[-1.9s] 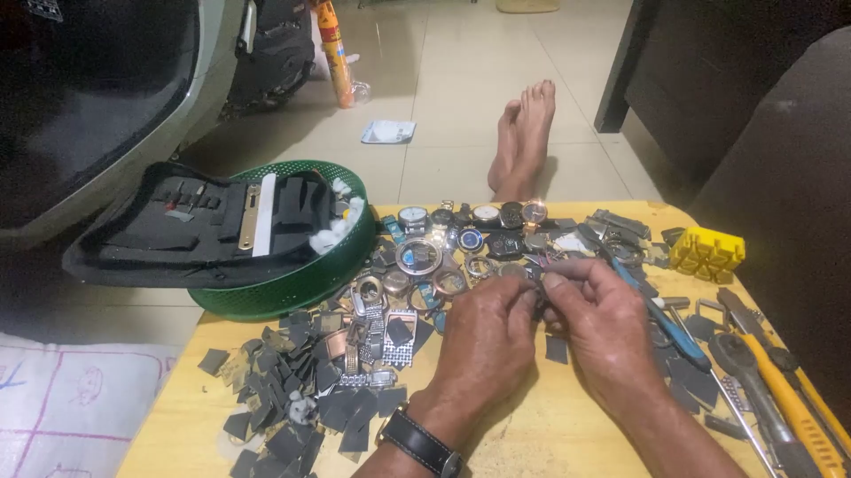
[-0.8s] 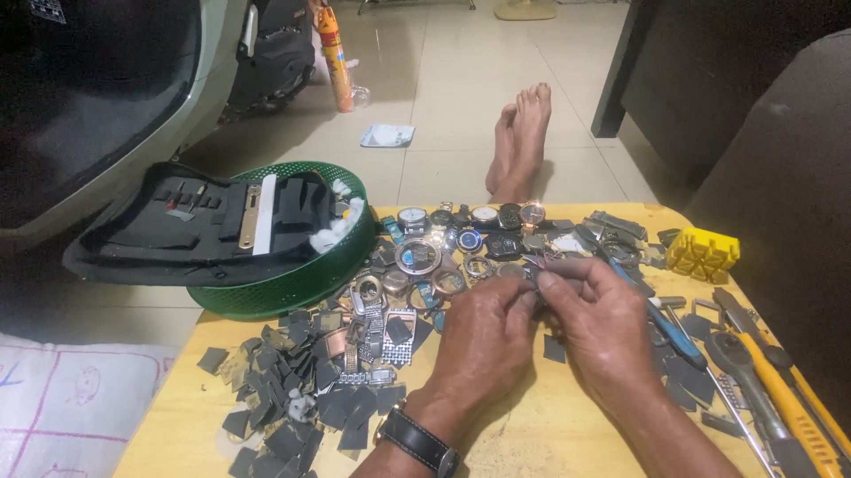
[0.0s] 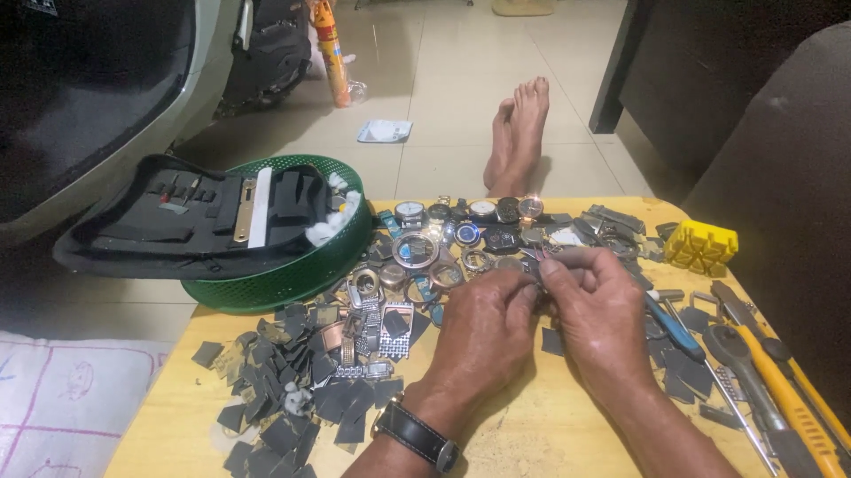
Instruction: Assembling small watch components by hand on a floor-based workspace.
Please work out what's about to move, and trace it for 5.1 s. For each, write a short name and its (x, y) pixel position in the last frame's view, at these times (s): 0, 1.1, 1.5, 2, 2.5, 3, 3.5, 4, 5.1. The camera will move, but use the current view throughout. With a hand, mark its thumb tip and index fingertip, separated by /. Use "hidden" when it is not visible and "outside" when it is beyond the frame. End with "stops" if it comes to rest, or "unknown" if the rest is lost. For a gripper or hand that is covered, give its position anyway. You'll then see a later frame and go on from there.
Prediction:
left hand: (530, 293)/(547, 310) (518, 279)/(534, 281) (525, 284)/(535, 312) (516, 278)/(533, 288) (526, 282)/(545, 303) (519, 278)/(539, 299) (516, 275)/(536, 286) (520, 283)/(537, 292) (523, 285)/(541, 290)

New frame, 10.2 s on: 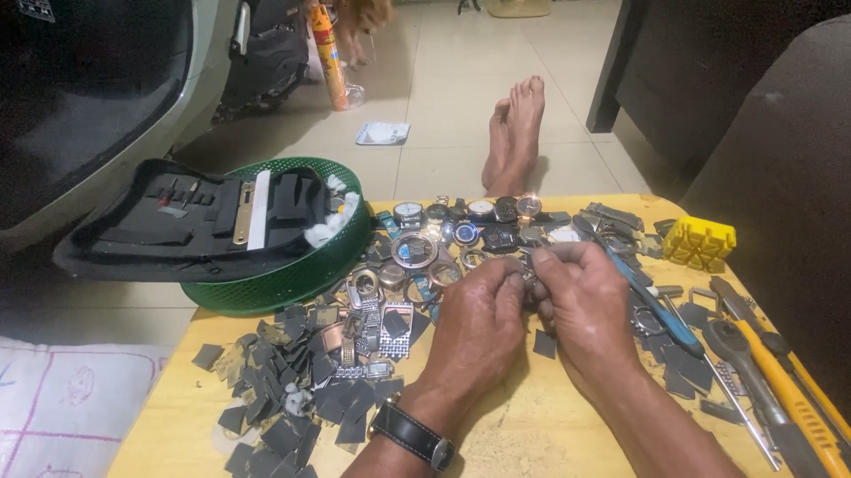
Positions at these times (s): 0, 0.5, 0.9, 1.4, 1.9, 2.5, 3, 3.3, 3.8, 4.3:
small dark sandpaper piece: (528, 252) (526, 256) (525, 259) (524, 257) (533, 255) (527, 260) (527, 265) (527, 262) (524, 269) (528, 269)
left hand: (517, 282)/(537, 282) (516, 280)/(536, 291) (516, 282)/(536, 288) (509, 273)/(522, 301) (511, 273)/(535, 292) (506, 279)/(530, 284) (504, 280)/(521, 280) stops

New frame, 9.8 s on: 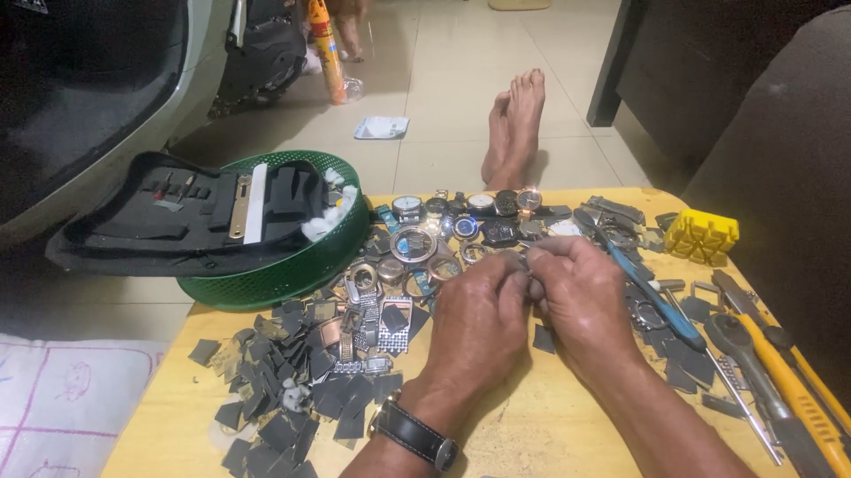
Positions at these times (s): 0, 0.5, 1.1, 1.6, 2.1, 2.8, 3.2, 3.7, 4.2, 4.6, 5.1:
small dark sandpaper piece: (525, 247) (522, 250) (524, 249) (523, 249) (520, 250) (516, 248) (520, 251) (520, 256) (521, 252) (509, 254) (522, 253)
left hand: (514, 276)/(531, 276) (501, 270)/(521, 269) (501, 267)/(526, 271) (500, 267)/(522, 271) (497, 266)/(519, 269) (500, 266)/(517, 270) (500, 268)/(517, 269) stops
right hand: (530, 256)/(529, 248) (529, 258)/(527, 248) (531, 251)/(520, 257) (532, 254)/(526, 249) (527, 254)/(524, 250) (520, 254)/(518, 260) (523, 258)/(518, 256) (525, 259)/(523, 260) (528, 246)/(522, 259) (501, 261)/(511, 261) (520, 263)/(521, 266)

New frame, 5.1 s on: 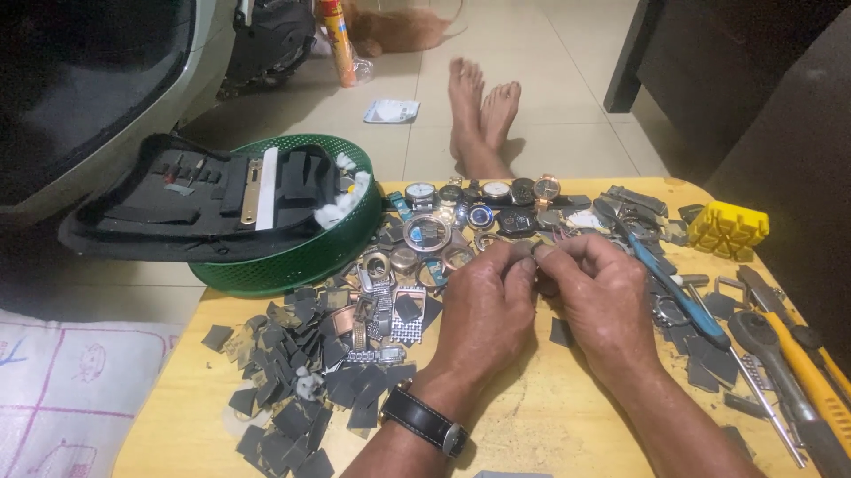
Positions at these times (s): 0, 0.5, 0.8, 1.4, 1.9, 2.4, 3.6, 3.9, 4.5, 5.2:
right hand: (536, 254)/(537, 256) (543, 250)/(538, 253) (547, 248)/(536, 250) (545, 249)/(536, 252) (552, 248)/(540, 255) (549, 246)/(538, 255) (549, 245)/(535, 254) (553, 244)/(539, 251) stops

